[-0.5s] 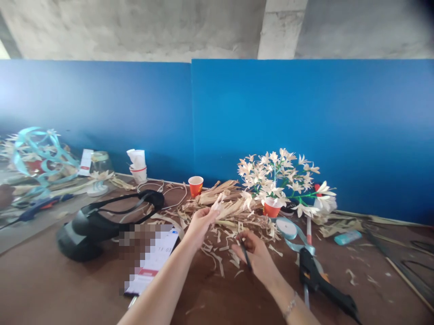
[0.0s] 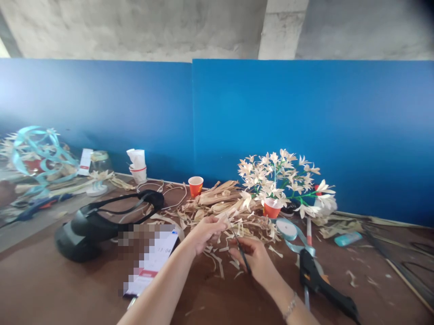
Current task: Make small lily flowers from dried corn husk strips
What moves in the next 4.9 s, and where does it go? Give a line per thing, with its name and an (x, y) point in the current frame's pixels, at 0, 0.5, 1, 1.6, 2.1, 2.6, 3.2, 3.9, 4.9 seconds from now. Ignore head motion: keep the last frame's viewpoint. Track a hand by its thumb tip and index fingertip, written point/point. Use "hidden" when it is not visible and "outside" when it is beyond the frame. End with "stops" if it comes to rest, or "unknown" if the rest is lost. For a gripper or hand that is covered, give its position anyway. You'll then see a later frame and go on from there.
black-handled scissors: (243, 255) (243, 251) (247, 239) (247, 240) (241, 247) (240, 247) (240, 246) (239, 249) (239, 254)
small folded husk piece: (223, 218) (223, 213) (233, 232) (234, 233) (229, 228) (227, 227) (225, 224) (220, 225) (216, 226)
left hand: (230, 225)/(222, 228) (227, 222)/(225, 225) (236, 232)/(242, 228) (240, 233)/(234, 237) (231, 216)/(227, 221) (231, 216)/(226, 222) (226, 216)/(223, 226) (222, 216)/(219, 230) (220, 216)/(215, 225)
right hand: (230, 253)/(230, 247) (230, 249)/(232, 248) (239, 240)/(240, 247) (238, 240)/(241, 242) (230, 248)/(233, 251) (231, 248)/(234, 252) (231, 251)/(234, 255) (230, 256)/(234, 258) (231, 263)/(235, 263)

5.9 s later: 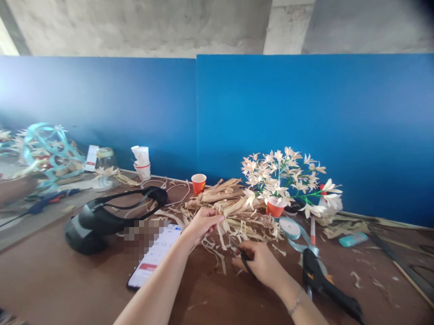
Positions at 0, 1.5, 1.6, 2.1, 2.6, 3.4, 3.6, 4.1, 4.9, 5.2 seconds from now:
black-handled scissors: (242, 254) (247, 252) (246, 250) (247, 250) (246, 249) (245, 248) (246, 248) (246, 249) (249, 244) (250, 244)
small folded husk piece: (222, 227) (226, 222) (226, 222) (229, 221) (231, 221) (221, 224) (221, 226) (221, 227) (219, 222) (221, 221)
left hand: (225, 217)/(219, 224) (225, 211)/(222, 218) (226, 211)/(222, 217) (228, 211)/(224, 218) (229, 212)/(225, 218) (226, 212)/(224, 220) (226, 213)/(228, 219) (225, 217)/(228, 218) (222, 211)/(220, 216) (226, 214)/(224, 216)
right hand: (234, 262)/(238, 261) (236, 253)/(241, 257) (236, 253)/(241, 256) (236, 252)/(241, 254) (235, 250)/(241, 255) (236, 253)/(240, 259) (237, 253)/(241, 261) (237, 254)/(241, 260) (247, 247)/(249, 241) (247, 248)/(251, 243)

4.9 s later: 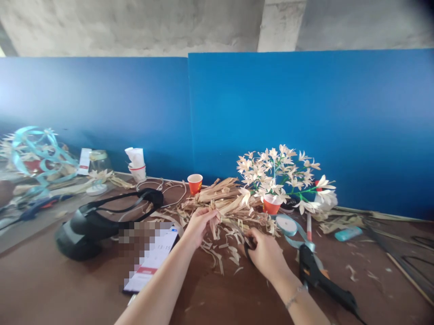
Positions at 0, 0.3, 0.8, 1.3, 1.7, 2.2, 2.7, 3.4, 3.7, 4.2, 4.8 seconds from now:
black-handled scissors: (246, 243) (248, 242) (247, 246) (246, 255) stops
small folded husk piece: (215, 222) (217, 221) (225, 224) (233, 231) (239, 231) (241, 234) (240, 232) (240, 229) (242, 231) (241, 231) hidden
left hand: (218, 211)/(217, 215) (222, 214)/(220, 216) (232, 221)/(229, 218) (239, 227)/(234, 224) (216, 220)/(214, 199) (236, 232)/(241, 233) (235, 234)/(239, 238) (233, 228)/(235, 233) (238, 235)/(241, 235) (235, 234)/(237, 238) (197, 200)/(199, 206)
right hand: (244, 246)/(246, 240) (245, 246)/(248, 242) (249, 251)/(252, 241) (237, 237)/(238, 241) (245, 233)/(248, 240) (245, 233)/(248, 241) (245, 237)/(243, 241) (248, 234)/(247, 231) (247, 236)/(243, 238) (248, 237)/(247, 242) (239, 245)/(235, 250)

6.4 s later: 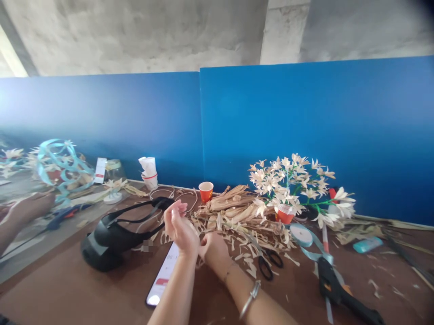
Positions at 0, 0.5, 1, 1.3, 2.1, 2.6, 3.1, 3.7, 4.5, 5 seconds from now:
wide pale husk strip: hidden (222, 211) (226, 209) (229, 207) (236, 210) (221, 224) (234, 218) hidden hidden hidden
long yellow-green husk: hidden hidden hidden hidden hidden hidden hidden hidden (224, 221) (226, 204)
thin pale husk sliver: hidden hidden hidden hidden hidden hidden (185, 206) (217, 207) hidden hidden
left hand: (174, 212)/(180, 204) (209, 208)/(210, 215) (226, 213)/(226, 214) (230, 218)/(231, 219) (231, 224)/(237, 225) (198, 212)/(197, 207) (203, 206)/(201, 204) (226, 215)/(226, 219) (212, 218)/(214, 220) (225, 216)/(226, 212)
right hand: (202, 249)/(200, 249) (238, 236)/(236, 238) (236, 225)/(233, 225) (240, 219)/(236, 223) (240, 224)/(235, 226) (237, 234)/(231, 237) (237, 231)/(232, 237) (234, 222)/(229, 227) (242, 227)/(237, 227) (229, 207)/(226, 207)

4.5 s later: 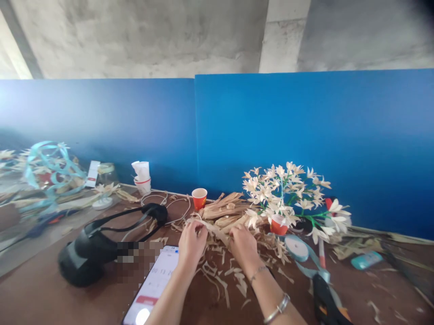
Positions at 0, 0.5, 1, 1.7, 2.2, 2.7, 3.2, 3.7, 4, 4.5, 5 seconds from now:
long yellow-green husk: (216, 231) (219, 212) (219, 232) (224, 240) (224, 239) (227, 236) (226, 236) (234, 233) (287, 203) (211, 222) (211, 236)
thin husk thread: hidden hidden hidden hidden hidden hidden hidden (205, 226) (167, 221) (207, 220) (227, 227)
left hand: (204, 228)/(205, 230) (217, 226)/(219, 221) (214, 223)/(211, 229) (222, 229)/(219, 235) (223, 229)/(220, 235) (224, 233)/(224, 241) (218, 239)/(219, 243) (202, 226)/(203, 232) (179, 220)/(180, 223) (211, 223)/(207, 231) (221, 225)/(223, 242)
right hand: (235, 237)/(230, 237) (222, 216)/(218, 216) (223, 229)/(222, 236) (222, 233)/(222, 240) (228, 230)/(226, 237) (229, 232)/(226, 235) (230, 234)/(228, 240) (238, 232)/(231, 230) (278, 216)/(270, 213) (222, 224)/(218, 219) (235, 228)/(229, 230)

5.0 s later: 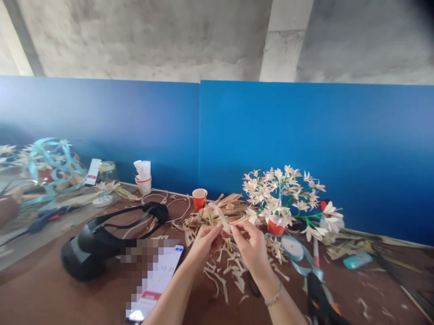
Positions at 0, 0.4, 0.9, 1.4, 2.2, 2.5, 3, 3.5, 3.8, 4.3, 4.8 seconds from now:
thin husk thread: (227, 226) (243, 248) (252, 259) (249, 260) (251, 259) (250, 256) (247, 253) (246, 250) (246, 252) (250, 256) (250, 253)
left hand: (221, 224)/(222, 240) (242, 261)/(240, 266) (246, 272)/(253, 273) (242, 262)/(248, 263) (248, 260)/(252, 264) (246, 250)/(249, 255) (243, 243)/(245, 250) (232, 233)/(233, 237) (237, 250)/(243, 232) (243, 255)/(246, 257) (245, 253)/(246, 254)
right hand: (234, 226)/(229, 228) (247, 257)/(241, 258) (251, 261)/(251, 271) (250, 264)/(249, 263) (253, 259)/(251, 267) (252, 260)/(252, 269) (252, 261)/(251, 266) (253, 260)/(256, 268) (253, 258)/(254, 265) (252, 261)/(254, 267) (257, 258)/(259, 265)

